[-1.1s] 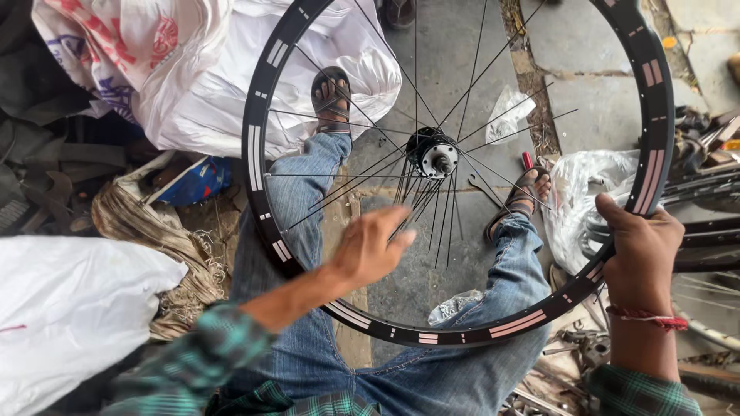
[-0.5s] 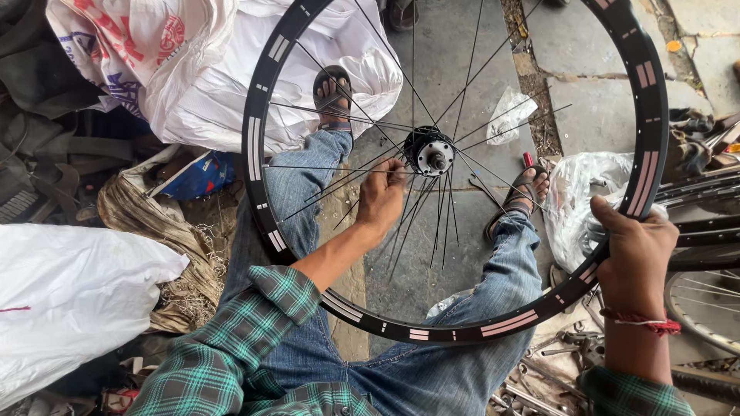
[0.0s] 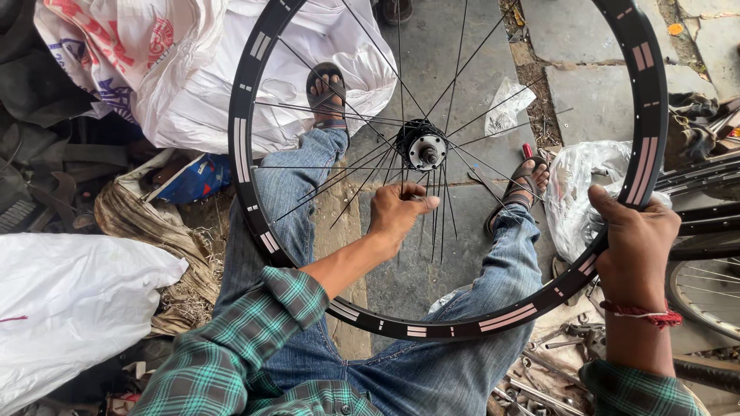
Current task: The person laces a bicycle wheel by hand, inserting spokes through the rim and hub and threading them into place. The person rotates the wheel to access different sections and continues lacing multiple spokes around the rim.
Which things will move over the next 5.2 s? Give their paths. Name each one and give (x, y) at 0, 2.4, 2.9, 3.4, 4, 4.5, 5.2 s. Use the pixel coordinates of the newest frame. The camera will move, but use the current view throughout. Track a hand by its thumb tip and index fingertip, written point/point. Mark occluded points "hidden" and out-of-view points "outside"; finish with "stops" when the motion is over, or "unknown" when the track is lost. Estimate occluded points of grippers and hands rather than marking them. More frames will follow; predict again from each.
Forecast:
black bicycle wheel: (434, 141) (472, 189) (463, 205) (450, 206) (454, 195) (453, 193) (465, 181)
left hand: (436, 200)/(427, 196) (459, 266)/(453, 258) (450, 270)/(443, 264) (442, 270)/(436, 267) (447, 269)/(446, 249) (447, 262)/(430, 242) (469, 262)/(479, 275)

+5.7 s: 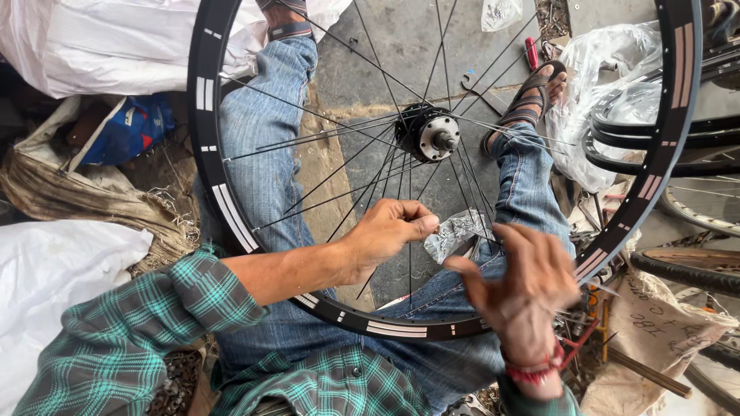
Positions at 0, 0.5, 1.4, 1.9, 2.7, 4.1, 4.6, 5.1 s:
black bicycle wheel: (434, 129) (432, 134) (432, 130) (429, 140) (424, 146) (425, 135) stops
loose metal spoke: hidden (464, 252) (462, 258) (438, 311) (404, 389) (419, 390) (425, 403) (434, 406)
left hand: (436, 223)/(439, 233) (436, 226)/(436, 237) (436, 232)/(431, 237) (437, 237)/(431, 234) (432, 216)/(422, 220) (441, 201)/(434, 201) (441, 200)/(434, 207) (445, 199)/(438, 202)
right hand: (460, 253)/(496, 233) (474, 249)/(488, 251) (464, 256)/(479, 240) (495, 284)/(500, 274) (404, 369)/(406, 366) (423, 354)/(419, 355) (430, 359)/(423, 357) (432, 357)/(430, 356)

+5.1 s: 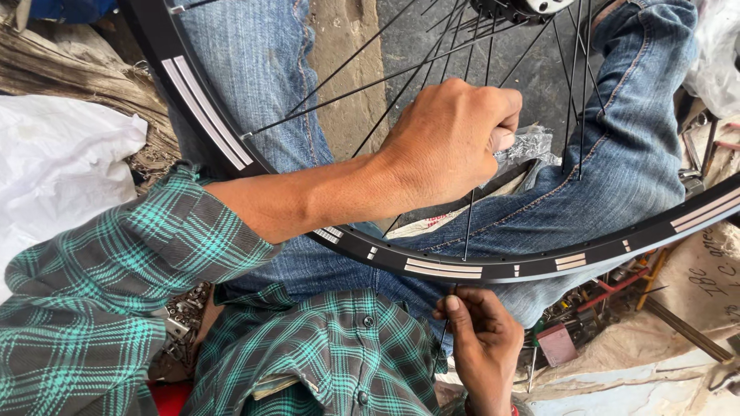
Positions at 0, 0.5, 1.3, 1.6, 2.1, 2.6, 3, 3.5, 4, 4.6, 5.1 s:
black bicycle wheel: (491, 35) (496, 35) (509, 24) (516, 13) (532, 3) (541, 2) outside outside outside stops
loose metal spoke: (444, 330) (454, 335) (458, 315) stops
left hand: (507, 134)/(497, 138) (505, 136)/(493, 141) (499, 140)/(487, 143) (498, 139)/(488, 142) (515, 138)/(505, 134) (526, 135)/(517, 134) (531, 135)/(523, 131) (536, 136)/(526, 137) (540, 134)/(531, 133) stops
right hand: (451, 298)/(449, 296) (460, 296)/(454, 293) (481, 266)/(474, 240) (459, 260)/(467, 247) (491, 259)/(462, 243) (496, 257)/(476, 243) (501, 260)/(477, 244) (496, 257)/(481, 243) (477, 258)/(487, 242) (492, 253)/(487, 243) (496, 258)/(484, 243)

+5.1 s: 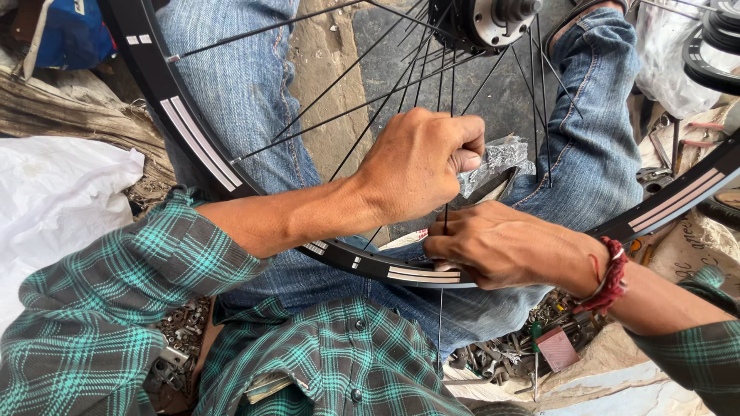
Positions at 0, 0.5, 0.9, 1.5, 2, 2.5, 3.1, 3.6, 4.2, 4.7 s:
black bicycle wheel: (476, 40) (474, 41) (470, 42) (459, 43) (462, 39) (472, 18) outside outside outside outside
loose metal spoke: (441, 324) (441, 324) (440, 321) (432, 320) (434, 323) (510, 239) (510, 216) (502, 207) (493, 197) (494, 198)
left hand: (478, 159)/(471, 156) (474, 157)/(467, 156) (471, 155)/(461, 154) (464, 150)/(451, 153) (465, 150)/(455, 151) (490, 138)/(459, 159) (502, 128)/(498, 166) (501, 134)/(494, 165) (502, 128)/(501, 164) (507, 136)/(505, 162)
right hand: (457, 267)/(445, 254) (447, 265)/(440, 247) (444, 323)/(446, 312) (425, 320)/(430, 317) (416, 325)/(431, 324) (519, 267)/(532, 255) (484, 183)/(499, 152) (515, 197)/(560, 201) (502, 199)/(512, 194) (510, 202)/(522, 213)

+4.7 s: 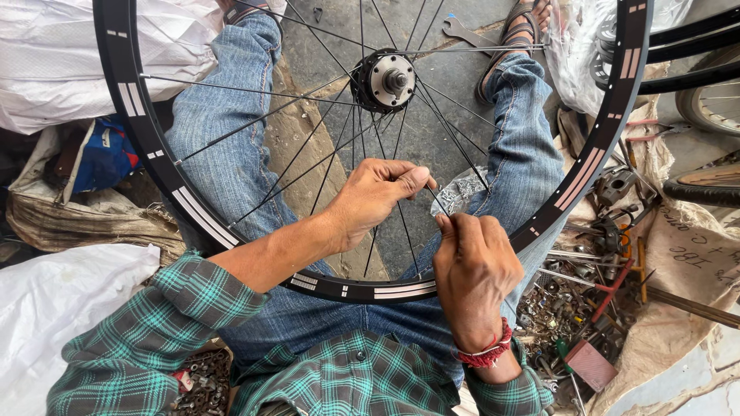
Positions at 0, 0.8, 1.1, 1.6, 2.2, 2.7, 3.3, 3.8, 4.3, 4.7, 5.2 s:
black bicycle wheel: (383, 81) (385, 76) (387, 75) (397, 78) (391, 92) (385, 105) (381, 116) (383, 112) (383, 113) (381, 117) (378, 118)
loose metal spoke: (453, 223) (453, 214) hidden hidden hidden (413, 344) (407, 359) (400, 356) stops
left hand: (428, 172)/(436, 191) (430, 174)/(439, 185) (430, 169)/(439, 164) (413, 204)/(427, 170) (424, 230)/(437, 225) (415, 250)/(430, 237) (413, 262)/(428, 250) (416, 263)/(429, 251) (413, 264)/(425, 251) stops
right hand: (444, 218)/(454, 224) (455, 225)/(449, 202) (543, 146)/(561, 158) (600, 30)/(620, 21) (570, 192)/(573, 179) (409, 330)/(405, 329) (402, 328)/(403, 326) (399, 320)/(399, 316) (398, 323)/(399, 316) (399, 322)/(398, 315) (403, 319)/(401, 314)

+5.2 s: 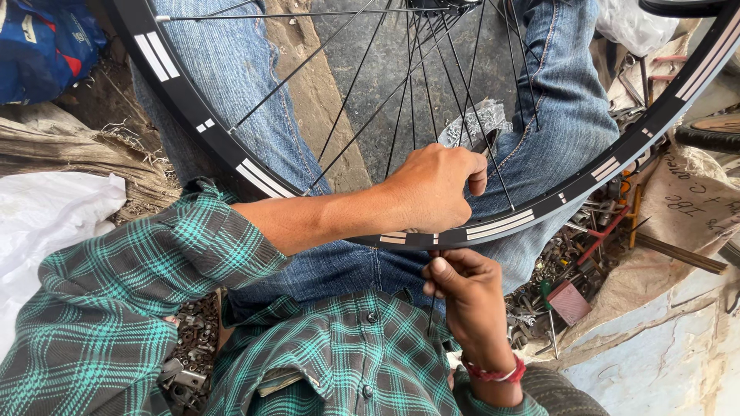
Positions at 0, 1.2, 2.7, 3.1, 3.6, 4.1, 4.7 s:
black bicycle wheel: (439, 23) (445, 16) outside outside outside outside outside
loose metal spoke: (434, 296) (432, 297) outside outside outside outside outside
left hand: (456, 203)/(472, 190) (451, 229)/(486, 198) (454, 218)/(483, 195) (457, 218)/(490, 185) (451, 213)/(491, 194) (458, 215)/(496, 191) (453, 218)/(499, 188)
right hand: (437, 259)/(433, 253) (431, 277)/(428, 270) outside outside outside outside outside

